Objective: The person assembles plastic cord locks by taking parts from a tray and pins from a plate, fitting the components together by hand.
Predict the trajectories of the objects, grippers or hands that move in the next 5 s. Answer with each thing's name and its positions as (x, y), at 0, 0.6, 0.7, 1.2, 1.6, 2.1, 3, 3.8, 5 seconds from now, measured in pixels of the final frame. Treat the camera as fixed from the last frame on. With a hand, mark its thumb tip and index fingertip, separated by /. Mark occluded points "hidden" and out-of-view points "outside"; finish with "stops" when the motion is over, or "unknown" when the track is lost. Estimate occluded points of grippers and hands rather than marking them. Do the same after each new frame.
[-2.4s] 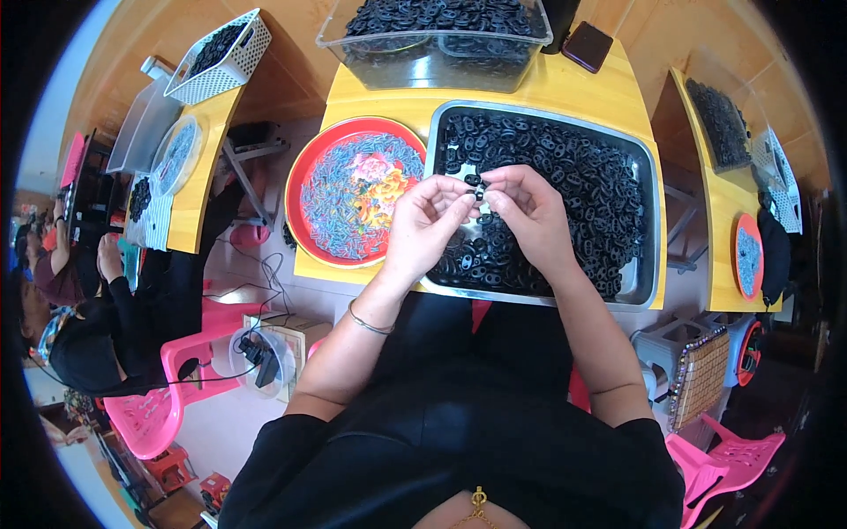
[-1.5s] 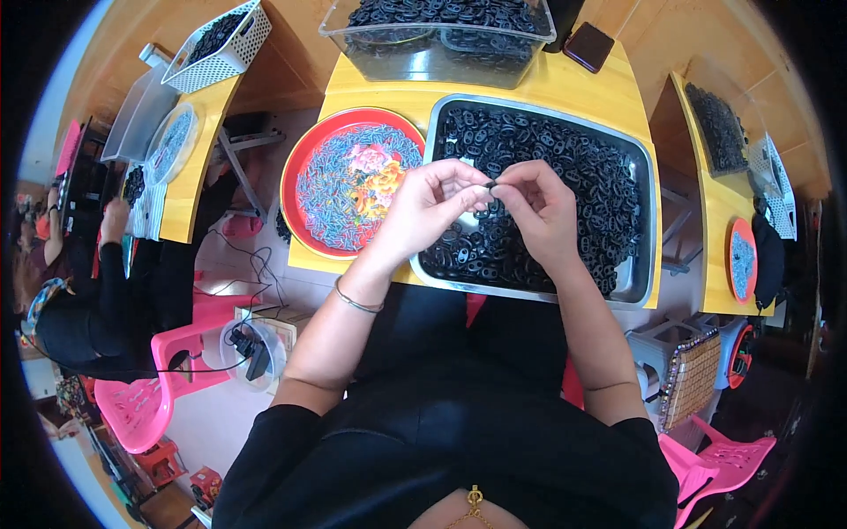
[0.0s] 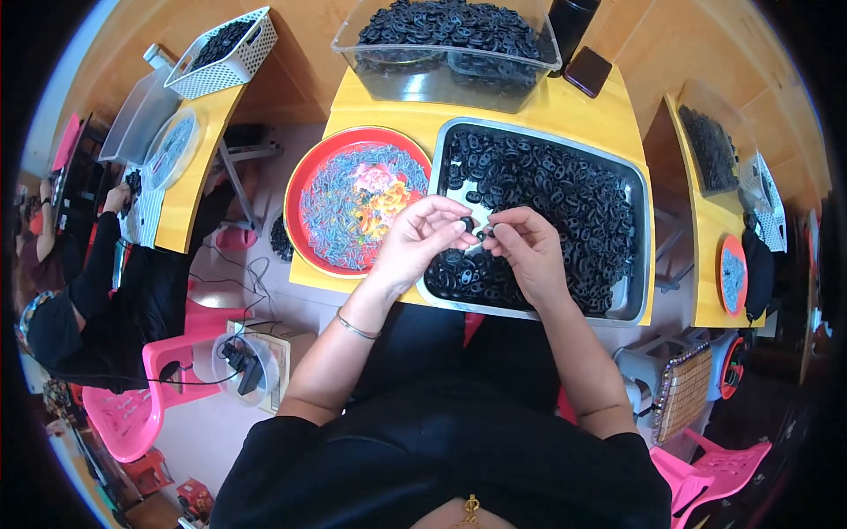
black plastic cord lock piece: (467, 224) (469, 226) (471, 227) (476, 230) (476, 233) (478, 236) (482, 236) (484, 245) (485, 229)
left hand: (462, 223)/(469, 210) (466, 228)/(470, 212) (466, 230)/(472, 212) (472, 237)/(479, 216) (471, 240)/(477, 221) (475, 238)/(481, 221) (470, 236)/(470, 227) (472, 244)/(466, 237) outside/(603, 508)
right hand: (502, 226)/(494, 217) (496, 234)/(496, 216) (495, 233)/(496, 218) (491, 237)/(495, 226) (490, 241)/(497, 233) (485, 246)/(492, 232) (483, 253)/(483, 225) (479, 256)/(480, 237) (491, 234)/(487, 220)

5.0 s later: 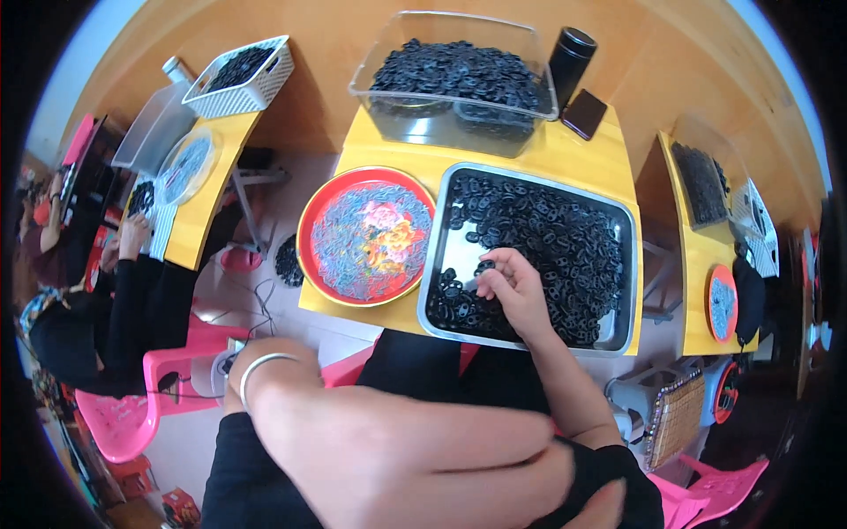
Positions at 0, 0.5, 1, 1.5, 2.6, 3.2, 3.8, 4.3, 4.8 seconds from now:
left hand: (561, 516)/(572, 483) (398, 277)/(401, 248) (382, 216)/(378, 209) (384, 218)/(380, 217) (447, 248)/(450, 241) (447, 254)/(445, 240) (450, 259)/(446, 240) (444, 260)/(439, 240) (454, 265)/(449, 245)
right hand: (489, 272)/(487, 259) (491, 271)/(487, 261) (518, 63)/(527, 34) (499, 228)/(495, 220) (495, 252)/(496, 244) (487, 256)/(487, 250) (486, 251)/(486, 247) (483, 256)/(487, 245) (482, 259)/(475, 246)

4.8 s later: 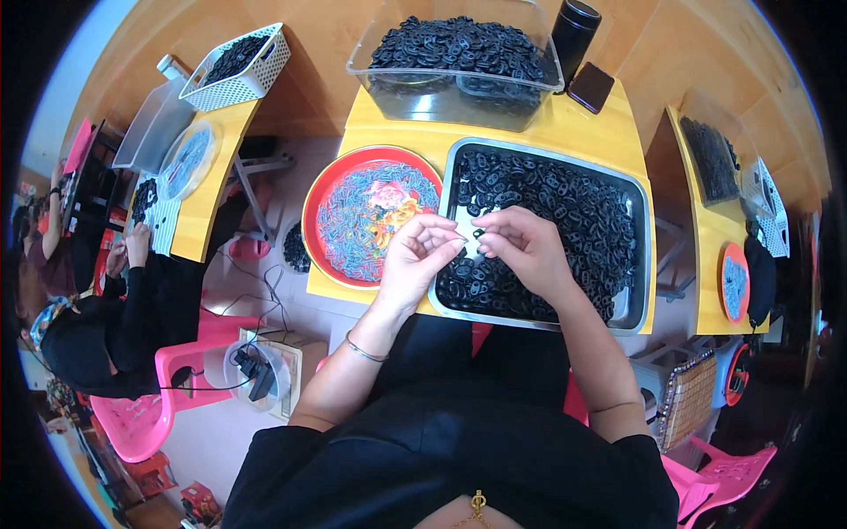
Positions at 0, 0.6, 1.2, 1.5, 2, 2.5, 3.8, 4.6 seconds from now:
small metal pin: (464, 238) (474, 236) (478, 239) (485, 244) (488, 240) (494, 237) (498, 245) hidden
black plastic cord lock piece: (478, 233) (481, 238) (484, 244) (489, 246) (495, 238) (499, 239) (500, 250) (523, 232)
left hand: (462, 242)/(456, 222) (473, 240)/(467, 222) (479, 245)/(472, 225) (482, 246)/(476, 222) (482, 238)/(484, 238) (493, 242)/(494, 233) (492, 244)/(489, 241) (486, 223)/(493, 210)
right hand: (491, 235)/(483, 222) (492, 238)/(490, 227) (497, 242)/(491, 233) (501, 246)/(496, 235) (508, 240)/(503, 225) (508, 244)/(504, 231) (507, 246)/(506, 244) (539, 223)/(535, 220)

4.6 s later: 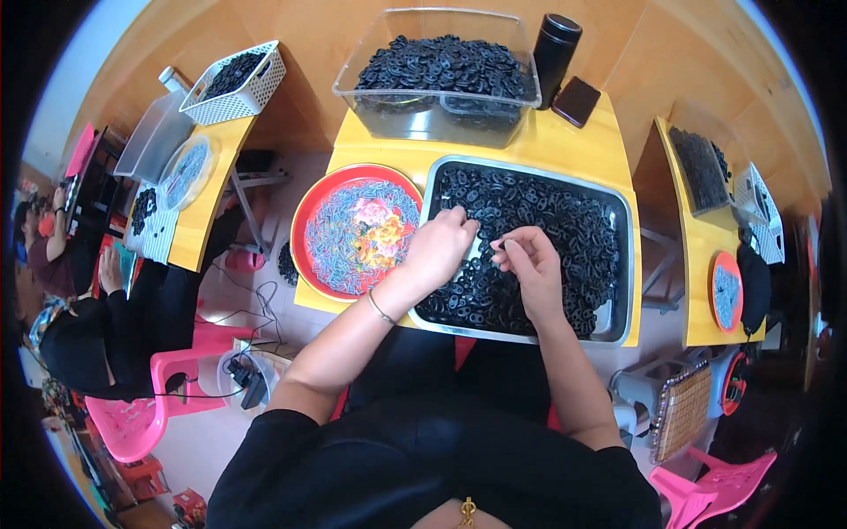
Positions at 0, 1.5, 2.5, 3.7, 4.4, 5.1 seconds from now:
black plastic cord lock piece: (499, 247) (481, 252) (474, 262) (473, 263) (473, 265) (474, 283)
black plastic cord lock piece: hidden (456, 247) (461, 255) (469, 262) (472, 264) (474, 283)
left hand: (466, 238)/(472, 226) (448, 245)/(452, 238) (460, 259)/(465, 240) (467, 267)/(471, 249) (467, 270)/(471, 256) (465, 276)/(471, 247)
right hand: (515, 238)/(511, 235) (493, 255)/(492, 243) (485, 265)/(487, 250) (483, 269)/(488, 256) (483, 269)/(487, 264) (471, 294)/(468, 270)

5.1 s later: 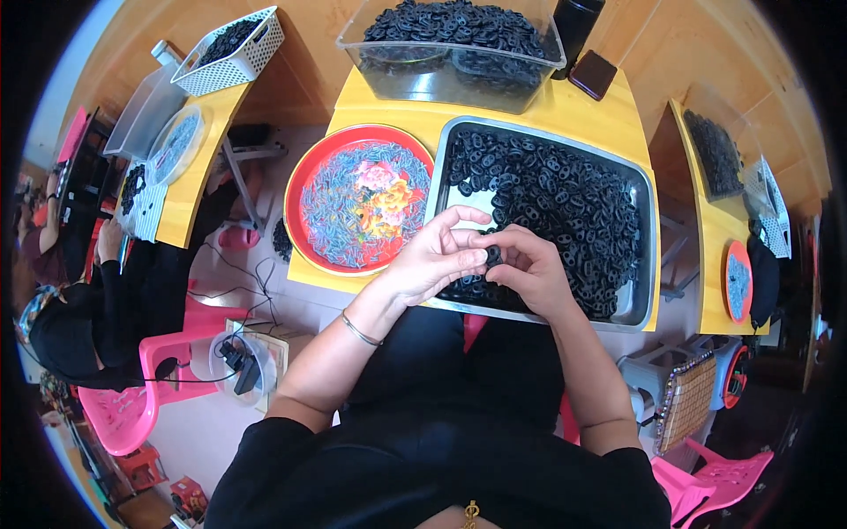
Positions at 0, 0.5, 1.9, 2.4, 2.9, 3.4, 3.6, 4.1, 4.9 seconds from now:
left hand: (483, 247)/(489, 215) (485, 252)/(491, 218) (480, 240)/(480, 210) (491, 243)/(495, 226) (475, 77)/(478, 62) (388, 177)/(393, 170) (390, 188)/(393, 182) (398, 184)/(398, 175) (464, 211)/(469, 195)
right hand: (489, 268)/(487, 240) (489, 265)/(488, 240) (490, 262)/(483, 235) (499, 249)/(496, 238) (504, 235)/(504, 242) (501, 237)/(501, 240) (498, 240)/(500, 243) (497, 238)/(499, 242) (485, 232)/(483, 227)

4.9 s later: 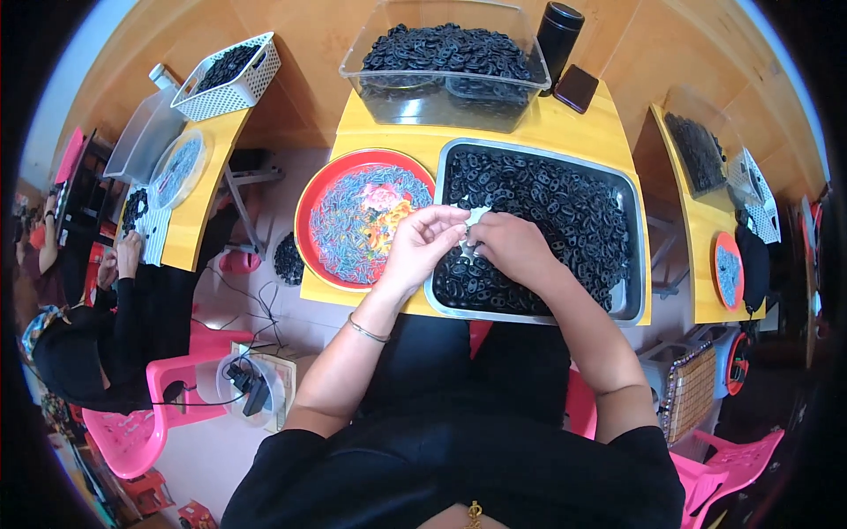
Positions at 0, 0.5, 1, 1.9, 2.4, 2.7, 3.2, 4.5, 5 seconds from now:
small metal pin: (467, 225) (473, 233) (486, 242) (488, 239) (486, 243) hidden hidden hidden hidden
black plastic cord lock piece: hidden hidden hidden hidden (474, 229) (474, 229) (471, 230) (486, 240) (488, 239)
left hand: (467, 226)/(470, 210) (476, 230)/(476, 207) (484, 240)/(479, 213) (485, 240)/(477, 210) (483, 242)/(483, 241) (473, 236)/(476, 224) (472, 250)/(476, 242) (481, 242)/(488, 223) (485, 246)/(492, 223)
right hand: (486, 244)/(483, 239) (505, 231)/(501, 225) (503, 242)/(498, 231) (507, 238)/(498, 227) (503, 242)/(500, 233) (511, 232)/(505, 222) (508, 233)/(505, 222) (502, 246)/(501, 232) (502, 245)/(504, 234)

